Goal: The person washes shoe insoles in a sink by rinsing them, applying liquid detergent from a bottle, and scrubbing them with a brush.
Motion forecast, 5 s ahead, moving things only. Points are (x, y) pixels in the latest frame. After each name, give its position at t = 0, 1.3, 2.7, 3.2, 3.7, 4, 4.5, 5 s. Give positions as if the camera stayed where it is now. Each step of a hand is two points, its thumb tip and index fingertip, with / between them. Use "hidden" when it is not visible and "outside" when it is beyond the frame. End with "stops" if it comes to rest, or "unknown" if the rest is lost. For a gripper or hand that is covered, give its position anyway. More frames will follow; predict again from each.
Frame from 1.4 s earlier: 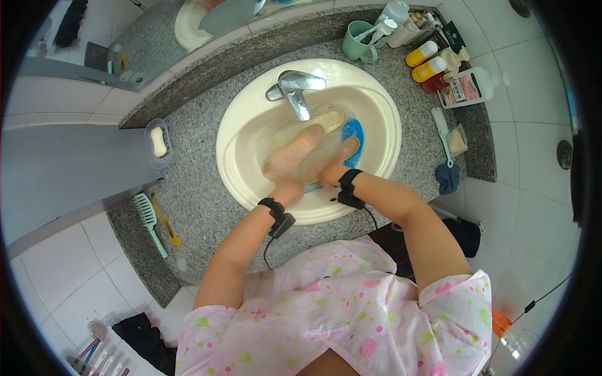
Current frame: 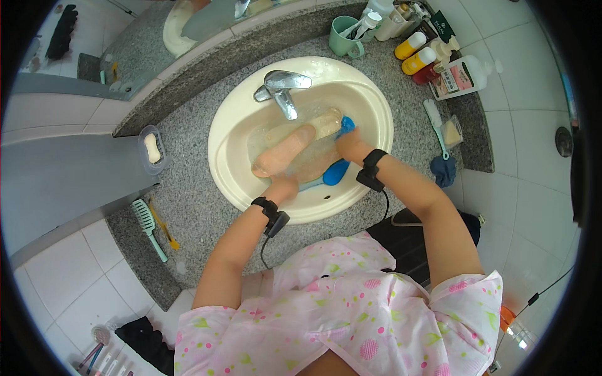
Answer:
peach shoe insole: (317, 162) (303, 150) (226, 207) (214, 224) (212, 223) (215, 222) (214, 224) (228, 219)
light blue scrubbing brush: (436, 127) (436, 127) (433, 123) (433, 118) (435, 116) (439, 121) (406, 131) (311, 159)
left hand: (286, 188)/(293, 177) (270, 158)/(274, 156) (195, 218)/(197, 213) (188, 214)/(180, 205) (235, 243)/(216, 224) (238, 243)/(223, 223) (236, 239)/(221, 222) (242, 227)/(224, 210)
right hand: (345, 151)/(345, 148) (336, 140)/(337, 135) (433, 145)/(440, 136) (433, 139)/(441, 135) (434, 136)/(439, 136) (439, 140)/(446, 142) (408, 155)/(411, 161) (320, 174)/(323, 174)

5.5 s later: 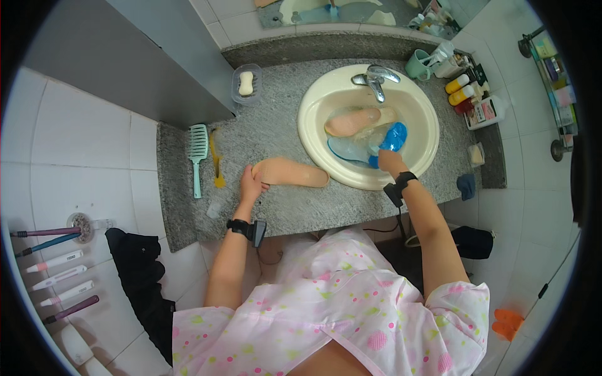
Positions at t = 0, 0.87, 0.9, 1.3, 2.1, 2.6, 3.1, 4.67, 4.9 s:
peach shoe insole: (290, 173) (272, 177) (272, 175) (288, 169) (289, 166) (289, 170) (287, 166) (285, 176) (282, 175)
light blue scrubbing brush: (375, 150) (385, 157) (388, 150) (384, 172) (302, 197) (301, 160) (299, 193) (347, 168) (355, 171)
left hand: (261, 171)/(256, 167) (253, 192)/(254, 187) (251, 190)/(252, 184) (281, 202)/(282, 203) (290, 211)/(287, 196) (290, 210)/(288, 196) (288, 211)/(286, 198) (289, 151)/(297, 143) (272, 148)/(278, 143)
right hand: (381, 160)/(381, 159) (395, 174)/(393, 161) (397, 171)/(395, 157) (392, 186)/(391, 172) (324, 214)/(307, 195) (317, 187)/(305, 166) (319, 211)/(303, 191) (361, 182)/(356, 165) (368, 193)/(362, 175)

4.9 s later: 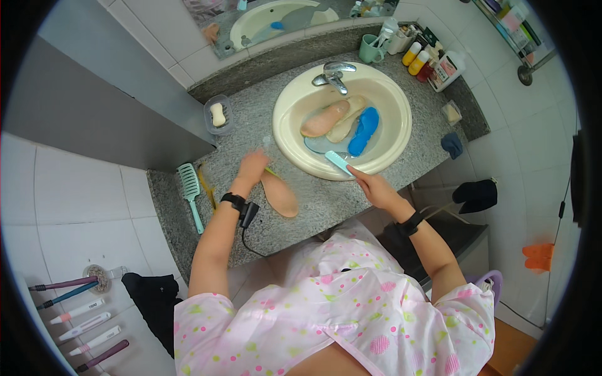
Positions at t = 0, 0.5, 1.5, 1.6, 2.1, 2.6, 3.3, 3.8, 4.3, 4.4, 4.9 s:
peach shoe insole: (277, 190) (260, 186) (268, 182) (268, 182) (280, 187) (279, 185) (278, 184) (281, 187) (277, 180) stops
light blue scrubbing brush: (342, 165) (345, 149) (354, 153) (351, 144) (279, 169) (289, 190) (287, 192) (268, 170) (367, 148) (372, 151) (363, 133)
left hand: (262, 167)/(266, 161) (266, 205)/(270, 207) (289, 207)/(276, 186) (289, 207)/(276, 185) (300, 215)/(293, 197) (302, 217)/(293, 204) (302, 219)/(292, 203) (298, 215)/(290, 201) (232, 130)/(228, 123) (228, 121)/(221, 114) (224, 121)/(216, 106)
right hand: (360, 182)/(349, 167) (354, 153)/(348, 146) (364, 160)/(358, 151) (362, 156)/(357, 147) (300, 184)/(285, 171) (302, 200)/(287, 183) (305, 205)/(289, 190) (280, 179)/(269, 167) (381, 166)/(374, 151) (387, 171)/(379, 157) (377, 142)/(369, 130)

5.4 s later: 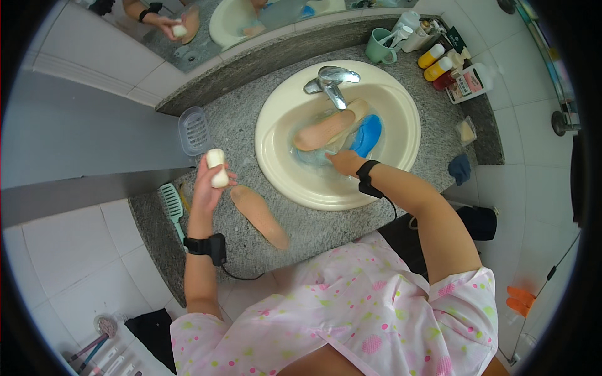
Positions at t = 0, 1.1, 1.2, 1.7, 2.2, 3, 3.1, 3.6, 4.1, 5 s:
light blue scrubbing brush: (325, 157) (322, 186) (322, 185) (317, 165) (331, 175) (320, 189) (321, 189) (323, 169) (335, 182) (315, 178)
cream soap bar: (217, 167) (300, 167) (301, 166) (302, 171) (287, 161) (294, 161) (295, 161) (306, 165) (294, 173) (304, 180)
left hand: (220, 165)/(217, 151) (289, 154)/(302, 148) (291, 155)/(304, 150) (289, 151)/(301, 147) (272, 148)/(283, 140) (281, 155)/(290, 145) (281, 155)/(290, 145) (297, 160)/(303, 151) (280, 161)/(292, 154) (291, 166)/(303, 157)
right hand: (337, 165)/(331, 157) (342, 210)/(327, 187) (342, 211)/(328, 187) (335, 190)/(323, 166) (349, 197)/(338, 174) (335, 213)/(327, 190) (335, 213)/(328, 189) (339, 195)/(328, 170) (353, 195)/(344, 174) (331, 201)/(321, 178)

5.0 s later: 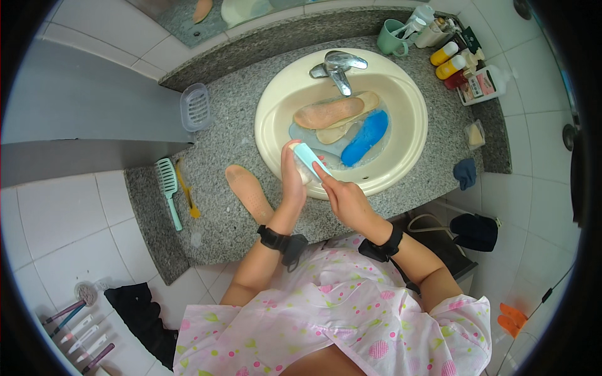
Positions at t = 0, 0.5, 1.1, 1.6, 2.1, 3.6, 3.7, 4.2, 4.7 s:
light blue scrubbing brush: (312, 163) (317, 177) (319, 155) (319, 186) (329, 148) (383, 156) (376, 151) (336, 164) (321, 163)
cream soap bar: (301, 164) (292, 164) (308, 172) (291, 166) (314, 175) (327, 154) (330, 155) (316, 153) (292, 158)
left hand: (288, 148)/(302, 141) (281, 151)/(294, 143) (295, 157)/(303, 148) (277, 152)/(292, 142) (306, 157)/(315, 150) (326, 161)/(328, 147) (333, 158)/(334, 146) (304, 140)/(317, 137) (276, 145)/(289, 137)
right hand: (327, 188)/(318, 163) (335, 196)/(323, 176) (331, 166)/(325, 145) (338, 205)/(327, 185) (339, 165)/(335, 146) (393, 172)/(388, 155) (388, 169)/(386, 149) (353, 190)/(342, 163) (337, 182)/(327, 160)

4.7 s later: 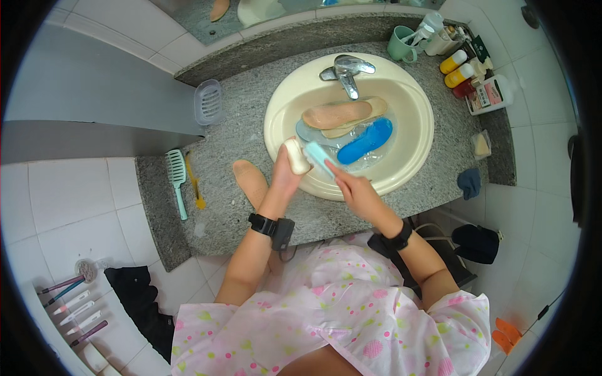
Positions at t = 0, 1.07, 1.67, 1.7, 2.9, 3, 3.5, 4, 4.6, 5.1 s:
light blue scrubbing brush: (324, 162) (337, 171) (270, 192) (268, 192) (249, 170) (258, 184) (251, 172) (278, 168) (270, 161) (260, 191)
cream soap bar: (296, 156) (239, 143) (245, 118) stops
left hand: (282, 143)/(296, 136) (245, 142)/(244, 137) (263, 206)/(264, 192) (265, 208)/(266, 193) (267, 213)/(267, 203) (266, 214)/(266, 203) (270, 213)/(268, 201) (287, 220)/(282, 200) (264, 224)/(261, 205) (253, 222)/(259, 207)
right hand: (339, 181)/(330, 160) (349, 176)/(337, 169) (290, 212)/(276, 193) (287, 211)/(272, 192) (265, 193)/(253, 174) (271, 202)/(256, 183) (269, 186)/(252, 170) (289, 185)/(281, 168) (285, 181)/(272, 163) (280, 205)/(262, 189)

